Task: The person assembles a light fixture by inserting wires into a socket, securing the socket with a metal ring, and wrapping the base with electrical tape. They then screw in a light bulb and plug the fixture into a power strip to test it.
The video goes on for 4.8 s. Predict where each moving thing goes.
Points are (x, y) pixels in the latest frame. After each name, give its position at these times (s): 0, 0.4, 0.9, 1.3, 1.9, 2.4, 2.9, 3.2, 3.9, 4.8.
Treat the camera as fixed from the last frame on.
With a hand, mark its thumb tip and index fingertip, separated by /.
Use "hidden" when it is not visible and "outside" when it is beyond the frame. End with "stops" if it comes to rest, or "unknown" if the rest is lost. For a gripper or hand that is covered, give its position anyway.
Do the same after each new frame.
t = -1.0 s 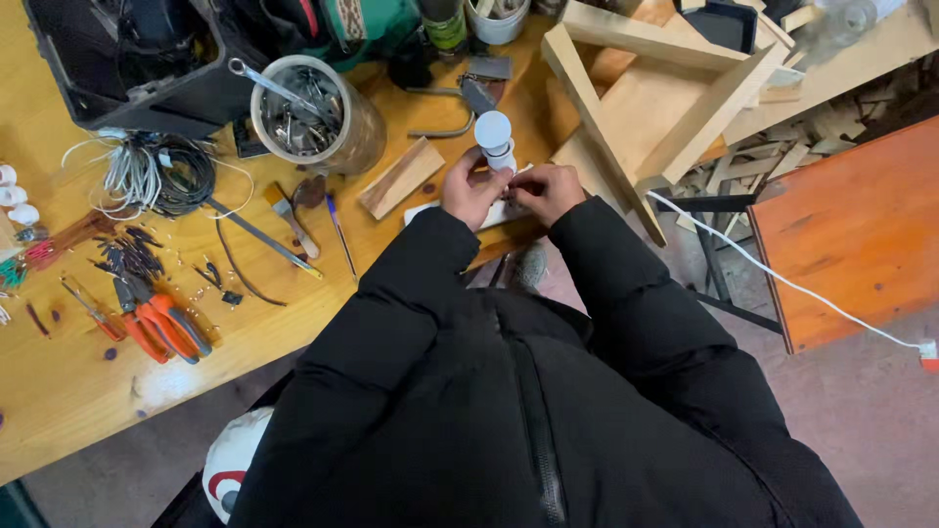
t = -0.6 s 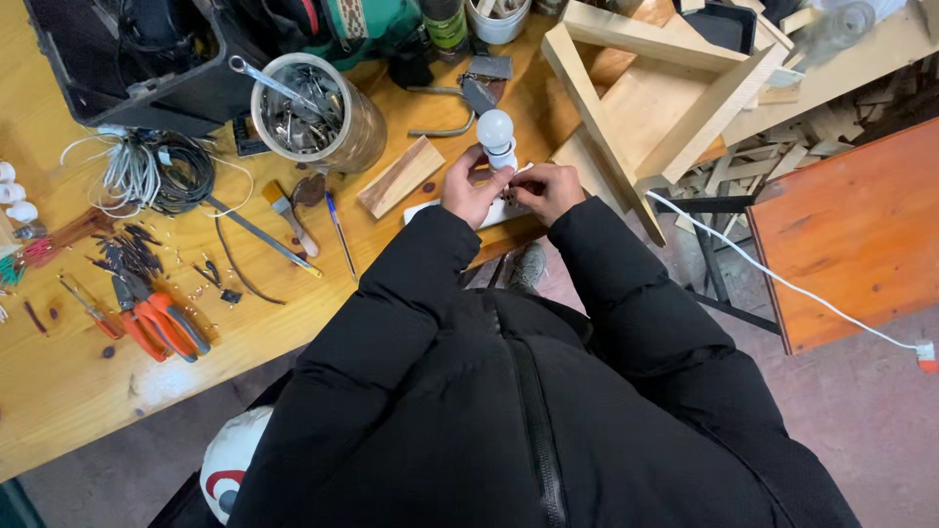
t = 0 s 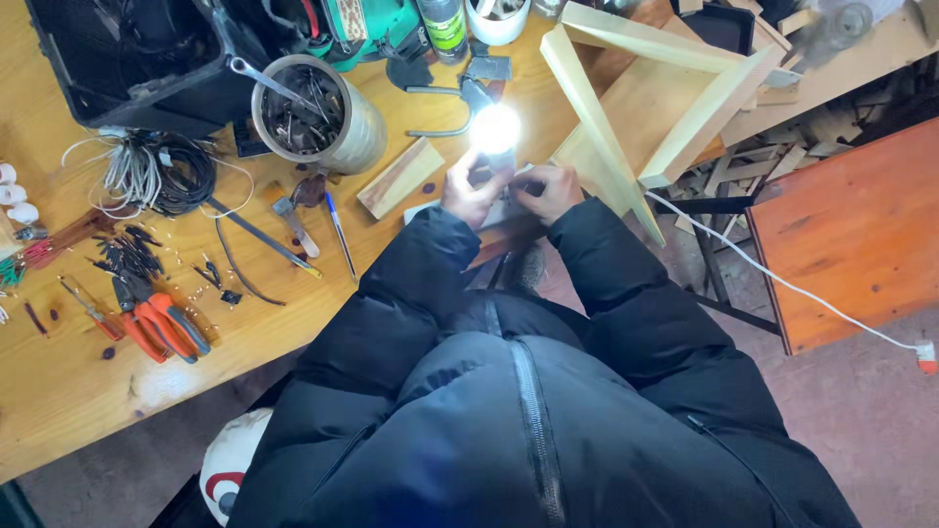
white light bulb in socket with short wires: (497, 142) (496, 140) (497, 142) (497, 142) (497, 142) (496, 141) (498, 141) (497, 140) (489, 137) (388, 226)
left hand: (516, 170)/(501, 159) (514, 171)/(500, 157) (513, 174)/(499, 162) (514, 172)/(500, 158) (515, 172)/(501, 156) (515, 172)/(501, 156) (514, 172)/(501, 156) (515, 174)/(502, 158) (504, 161)/(484, 140) (384, 251)/(355, 231)
right hand: (513, 191)/(508, 183) (511, 191)/(507, 183) (512, 191)/(507, 183) (512, 190)/(507, 182) (559, 146)/(546, 139) (515, 196)/(513, 171) (510, 188)/(510, 177) (509, 187)/(508, 179) (517, 190)/(513, 177) (394, 235)/(410, 207)

